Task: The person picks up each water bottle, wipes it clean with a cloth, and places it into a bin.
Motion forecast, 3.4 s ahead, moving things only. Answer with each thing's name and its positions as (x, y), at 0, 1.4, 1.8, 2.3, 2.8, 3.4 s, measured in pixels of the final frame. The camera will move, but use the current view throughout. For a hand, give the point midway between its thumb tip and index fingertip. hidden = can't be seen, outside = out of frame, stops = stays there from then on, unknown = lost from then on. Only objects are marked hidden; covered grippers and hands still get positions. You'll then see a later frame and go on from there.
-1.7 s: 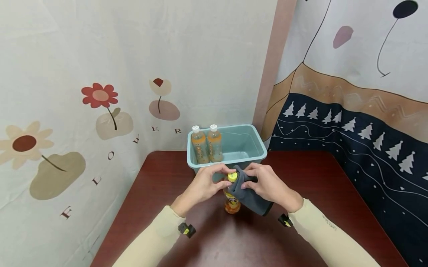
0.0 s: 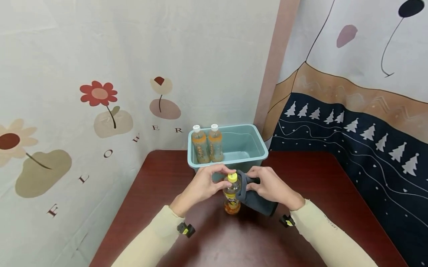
yellow-capped drink bottle: (232, 194) (225, 170) (206, 141) (202, 146) (203, 153) (202, 152)
dark grey cloth: (255, 196) (262, 194) (267, 196) (267, 197) (281, 196) (320, 192)
left hand: (228, 180) (211, 153) (187, 123) (192, 130) (195, 143) (191, 143)
right hand: (238, 185) (248, 181) (252, 184) (253, 185) (269, 182) (315, 180)

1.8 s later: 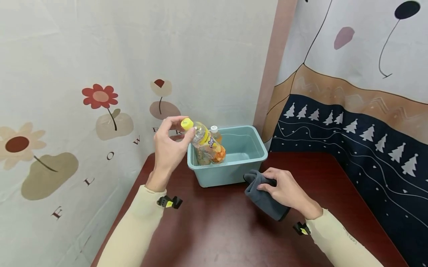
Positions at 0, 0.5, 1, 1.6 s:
yellow-capped drink bottle: (205, 142) (201, 147) (202, 154) (202, 153)
dark grey cloth: (265, 197) (266, 198) (280, 197) (320, 193)
left hand: (185, 125) (192, 131) (195, 144) (191, 145)
right hand: (251, 185) (252, 186) (268, 182) (314, 181)

